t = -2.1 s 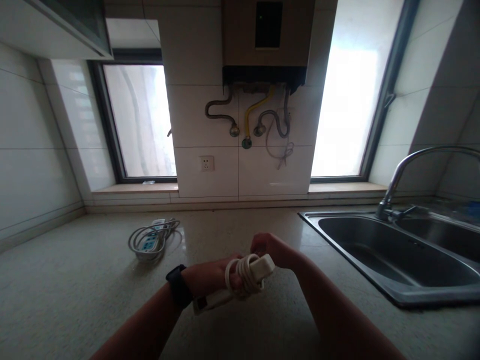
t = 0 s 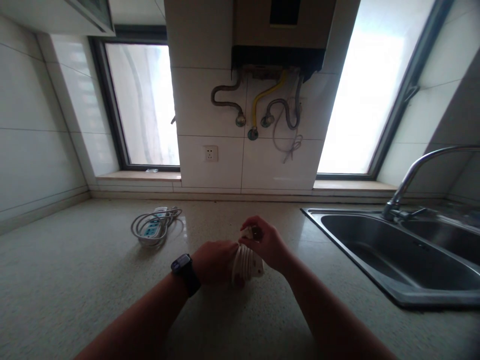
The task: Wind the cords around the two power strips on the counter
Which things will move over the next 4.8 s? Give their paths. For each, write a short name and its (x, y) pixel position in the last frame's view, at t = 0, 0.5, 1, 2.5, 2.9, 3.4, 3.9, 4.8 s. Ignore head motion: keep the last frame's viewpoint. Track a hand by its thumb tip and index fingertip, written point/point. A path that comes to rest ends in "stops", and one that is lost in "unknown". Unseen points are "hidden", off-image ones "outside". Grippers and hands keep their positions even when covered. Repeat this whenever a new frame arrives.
left hand: (246, 281)/(244, 256) (241, 269)/(245, 242) (239, 262)/(236, 253) (233, 238)/(234, 241) (236, 236)/(236, 224) (235, 239)/(238, 238) (232, 237)/(235, 242) (232, 236)/(234, 238)
right hand: (240, 242)/(242, 230) (233, 244)/(233, 230) (236, 236)/(244, 226) (238, 239)/(241, 219) (241, 236)/(236, 219) (242, 236)/(233, 227) (242, 235)/(238, 239) (241, 236)/(238, 238)

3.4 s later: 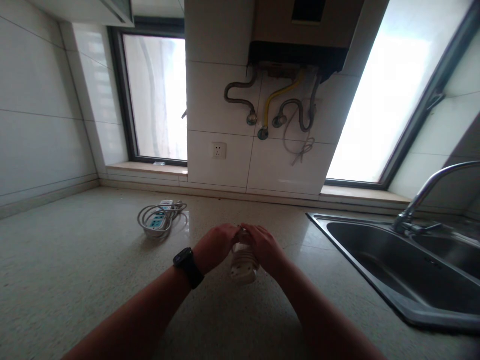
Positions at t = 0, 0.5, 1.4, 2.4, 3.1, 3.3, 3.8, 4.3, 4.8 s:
cream power strip with cream cord: (243, 262) (244, 262) (246, 265) (239, 266) (250, 264) (249, 260) (246, 251) (242, 250) (242, 258)
left hand: (240, 238)/(243, 237) (237, 236)/(239, 242) (237, 235)/(239, 237) (241, 256)/(241, 244) (247, 246)/(248, 234) (241, 237)/(241, 234) (234, 224)/(234, 230) (232, 220)/(228, 231) (236, 222)/(235, 220)
right hand: (247, 235)/(238, 226) (246, 235)/(243, 239) (245, 235)/(243, 237) (252, 242)/(249, 241) (263, 275)/(257, 261) (263, 266)/(254, 254) (260, 250)/(251, 243) (254, 248)/(246, 242) (242, 281)/(244, 251)

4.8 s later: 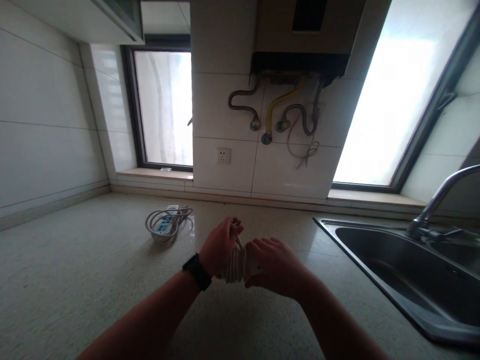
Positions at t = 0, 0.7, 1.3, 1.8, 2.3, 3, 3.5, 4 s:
cream power strip with cream cord: (248, 264) (245, 261) (247, 252) (247, 252) (266, 253) (257, 264) (253, 243) (249, 242)
left hand: (242, 227)/(241, 225) (241, 225)/(237, 223) (245, 229)/(244, 242) (244, 229)/(243, 236) (244, 243)/(241, 215) (246, 240)/(245, 246) (236, 222)/(233, 219) (243, 251)/(242, 247)
right hand: (249, 288)/(250, 257) (239, 286)/(245, 250) (244, 274)/(250, 246) (241, 274)/(249, 246) (262, 233)/(249, 241) (265, 234)/(240, 259) (261, 234)/(247, 234) (274, 236)/(266, 230)

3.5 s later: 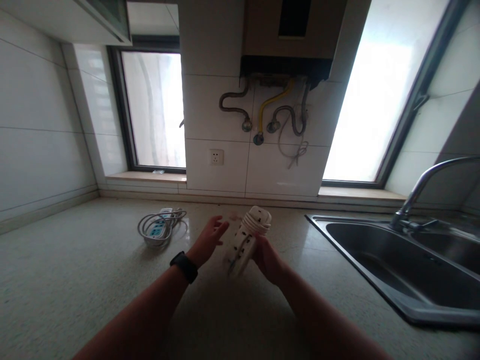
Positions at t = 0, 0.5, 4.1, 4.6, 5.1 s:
cream power strip with cream cord: (246, 243) (243, 242) (323, 232) (318, 230) (322, 231)
left hand: (229, 223)/(226, 220) (237, 251)/(236, 248) (228, 251)/(232, 248) (223, 246)/(228, 242) (179, 218)/(157, 209)
right hand: (254, 233)/(241, 234) (266, 235)/(258, 229) (319, 230)/(329, 229) (321, 227)/(331, 225) (303, 230)/(304, 225)

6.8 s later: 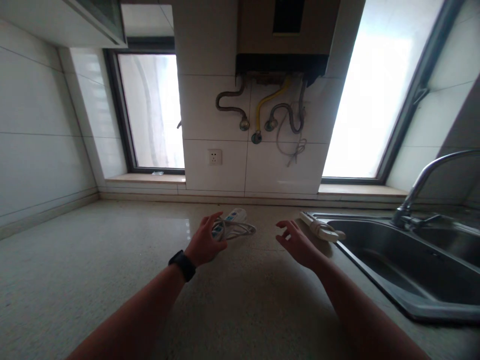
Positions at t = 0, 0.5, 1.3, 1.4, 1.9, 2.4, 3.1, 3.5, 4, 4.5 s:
white and blue power strip with grey cord: (227, 225) (248, 239) (252, 230) (251, 229) (245, 234) (242, 234) (237, 238) (243, 239) (237, 238) (236, 238)
left hand: (223, 241)/(222, 214) (235, 252)/(235, 219) (236, 242)/(235, 219) (237, 245)/(234, 218) (237, 247)/(237, 224) (233, 236)/(230, 229) (226, 231)/(222, 229) (233, 244)/(225, 227) (222, 225)/(218, 224) (219, 222)/(215, 220)
right hand: (278, 236)/(277, 228) (258, 255)/(265, 220) (264, 235)/(277, 222) (265, 234)/(277, 221) (262, 235)/(268, 227) (261, 244)/(263, 233) (267, 245)/(266, 239) (264, 255)/(261, 245) (264, 244)/(262, 238) (262, 240)/(261, 230)

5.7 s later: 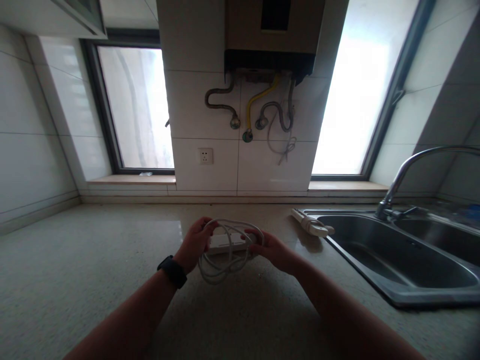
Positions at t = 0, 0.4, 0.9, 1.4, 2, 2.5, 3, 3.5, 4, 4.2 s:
white and blue power strip with grey cord: (230, 243) (230, 243) (237, 247) (244, 246) stops
left hand: (217, 222)/(214, 228) (217, 224)/(215, 227) (219, 230)/(217, 224) (213, 229)/(207, 232) (208, 223)/(202, 232) (193, 216)/(192, 217) (195, 219)/(194, 211) (214, 243)/(209, 228) (221, 245)/(215, 246) (222, 243)/(221, 242)
right hand: (249, 249)/(244, 233) (252, 237)/(250, 233) (258, 229)/(256, 230) (266, 224)/(269, 230) (270, 221)/(273, 226) (274, 220)/(275, 226) (267, 229)/(268, 219) (254, 238)/(251, 236) (260, 228)/(259, 232) (258, 230)/(256, 233)

